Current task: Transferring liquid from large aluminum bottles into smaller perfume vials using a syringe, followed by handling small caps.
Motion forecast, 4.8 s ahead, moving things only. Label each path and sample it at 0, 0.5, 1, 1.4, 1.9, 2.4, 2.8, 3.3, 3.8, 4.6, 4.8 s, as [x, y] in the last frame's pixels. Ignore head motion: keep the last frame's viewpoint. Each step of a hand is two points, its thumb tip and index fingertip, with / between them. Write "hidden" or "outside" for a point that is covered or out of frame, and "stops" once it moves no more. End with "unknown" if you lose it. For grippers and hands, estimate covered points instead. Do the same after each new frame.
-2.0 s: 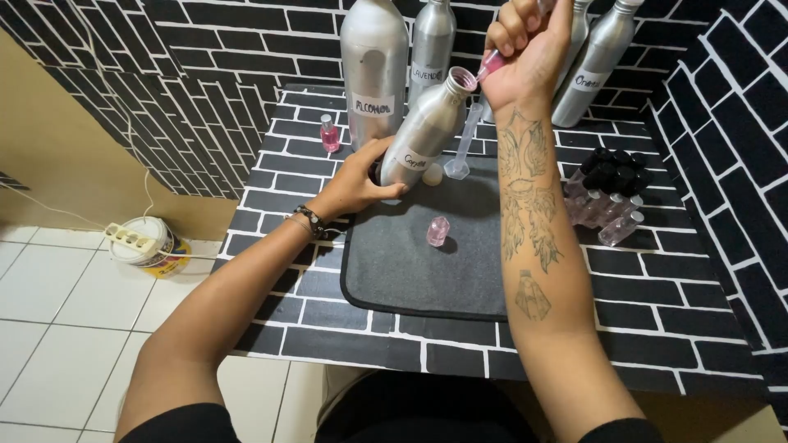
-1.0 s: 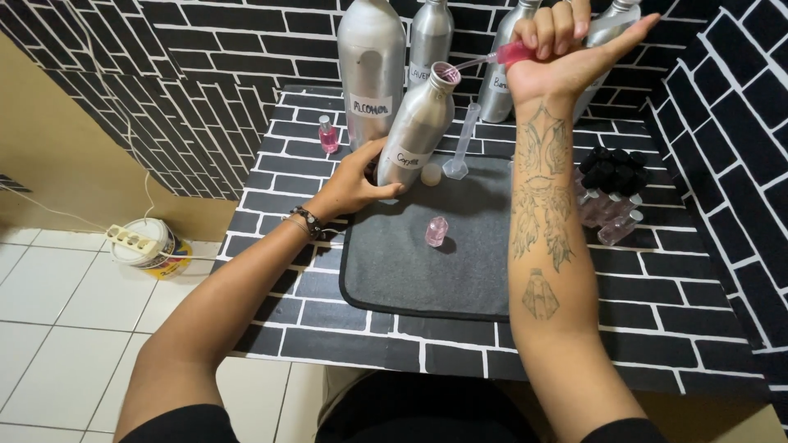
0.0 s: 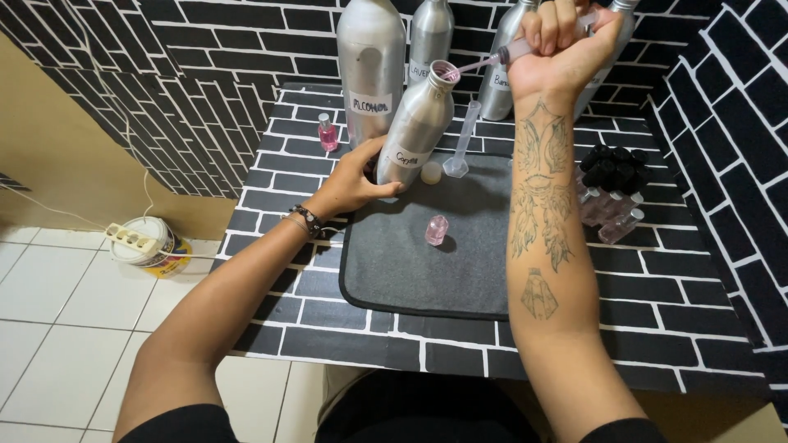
large plastic syringe with tube: [548, 37] [520, 25] [506, 37] [530, 40] [552, 41] [547, 39] [545, 37] [530, 27] [521, 37] [537, 40] [549, 36]
right hand: [598, 4]/[584, 14] outside/[545, 9] outside/[535, 18] outside/[570, 18] [659, 28]/outside [638, 16]/[579, 44] [600, 6]/[578, 41] [576, 0]/[558, 17] outside/[552, 20] [619, 3]/[569, 15] [644, 21]/[580, 11]

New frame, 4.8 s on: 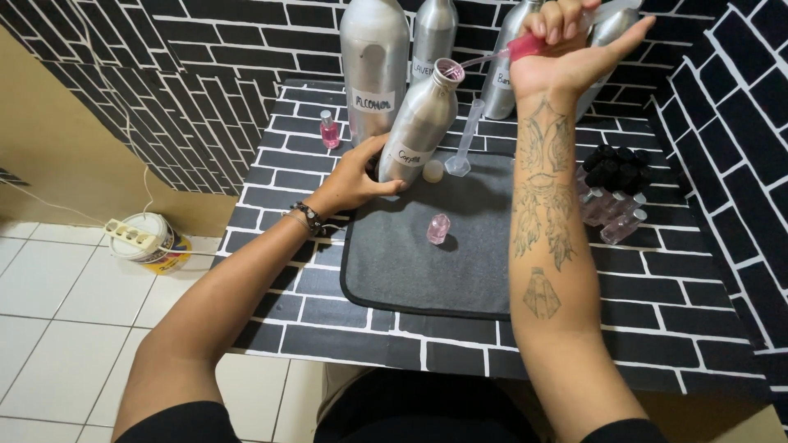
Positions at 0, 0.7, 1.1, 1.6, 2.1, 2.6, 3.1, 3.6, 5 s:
large plastic syringe with tube: [555, 34] [560, 40] [558, 42] [563, 42] [561, 43] [562, 45] [561, 44] [559, 37] [541, 19]
right hand: [651, 19]/[587, 9] [645, 21]/[587, 1] [641, 22]/outside [646, 19]/outside [650, 13]/outside [652, 14]/outside [649, 11]/outside outside outside

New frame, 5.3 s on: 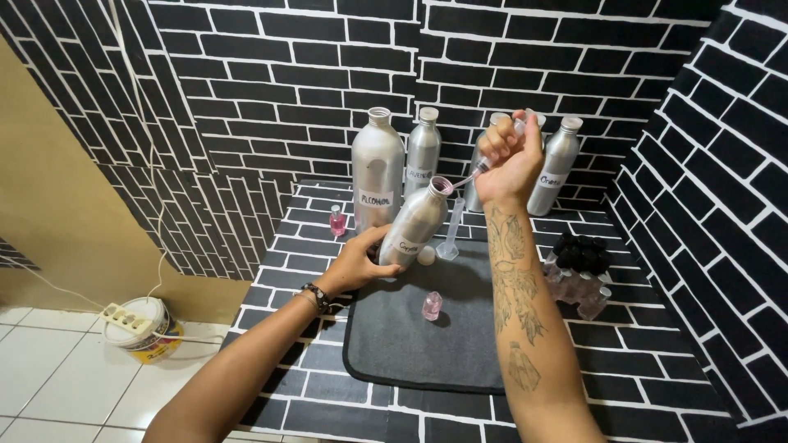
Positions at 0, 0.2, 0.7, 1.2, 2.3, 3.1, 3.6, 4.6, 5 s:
large plastic syringe with tube: [502, 145] [503, 145] [509, 144] [513, 143] [518, 144] [527, 135] [526, 136] [526, 136] [524, 119]
right hand: [533, 116]/[518, 115] [538, 113]/[519, 117] [549, 113]/[522, 117] [557, 114]/[524, 117] [567, 119]/[525, 121] [570, 114]/[534, 114] [574, 114]/[533, 122] [580, 118]/[531, 119] [534, 114]/[526, 90]

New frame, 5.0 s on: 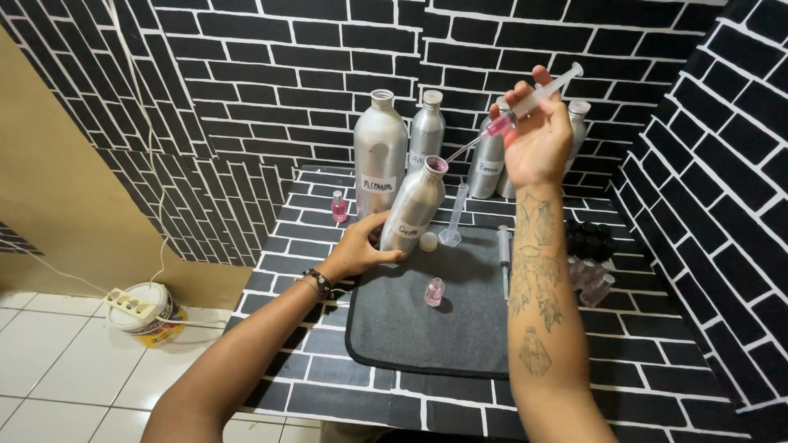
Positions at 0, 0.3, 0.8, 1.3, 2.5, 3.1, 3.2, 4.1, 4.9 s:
large plastic syringe with tube: [532, 101] [535, 98] [531, 98] [545, 111] [581, 99] [604, 96] [604, 97] [658, 92] [645, 98]
right hand: [543, 96]/[534, 71] [542, 97]/[542, 77] [534, 98]/[534, 79] [548, 113]/[549, 93] [586, 105]/[598, 79] [609, 101]/[621, 75] [609, 101]/[621, 76] [665, 98]/[678, 73] [652, 102]/[663, 78]

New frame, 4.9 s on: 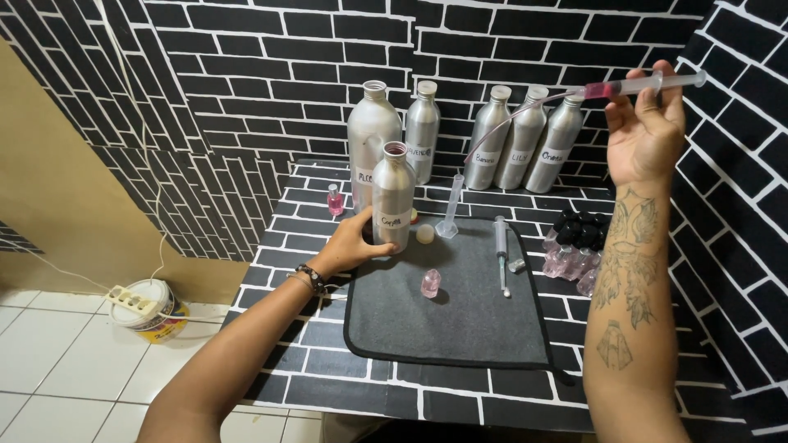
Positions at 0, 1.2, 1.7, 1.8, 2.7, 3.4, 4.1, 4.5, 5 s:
large plastic syringe with tube: [640, 85] [619, 89] [614, 90] [612, 90] [529, 115] [521, 124] [532, 128] stops
right hand: [647, 89]/[658, 64] [623, 94]/[637, 66] [618, 96]/[630, 67] [616, 95]/[629, 67] [529, 115]/[524, 101] [525, 118]/[523, 109] [573, 95]/[533, 127] [572, 96]/[533, 127] [571, 100]/[532, 116]

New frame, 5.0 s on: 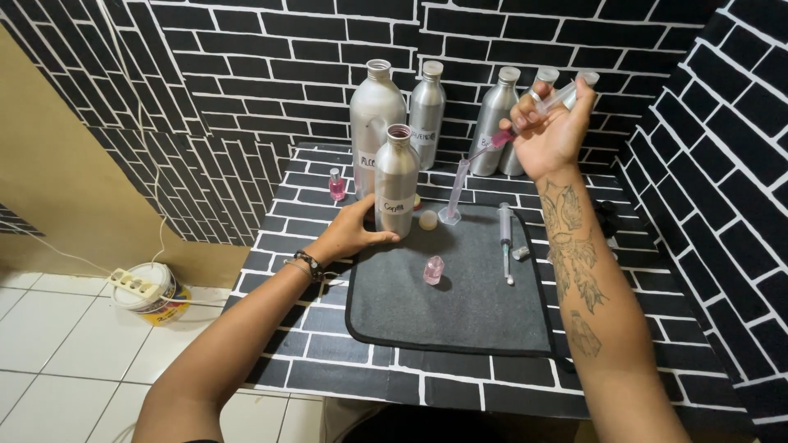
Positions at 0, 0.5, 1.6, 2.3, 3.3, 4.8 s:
large plastic syringe with tube: [540, 110] [533, 116] stops
left hand: [398, 241]/[392, 199] [397, 241]/[393, 198] [383, 255]/[373, 249] [420, 247]/[440, 234] [449, 234]/[472, 214] [435, 240]/[456, 231]
right hand: [583, 81]/[542, 98] [565, 85]/[541, 88] [565, 84]/[537, 90] [565, 85]/[537, 91] [569, 82]/[542, 87] [563, 85]/[539, 90]

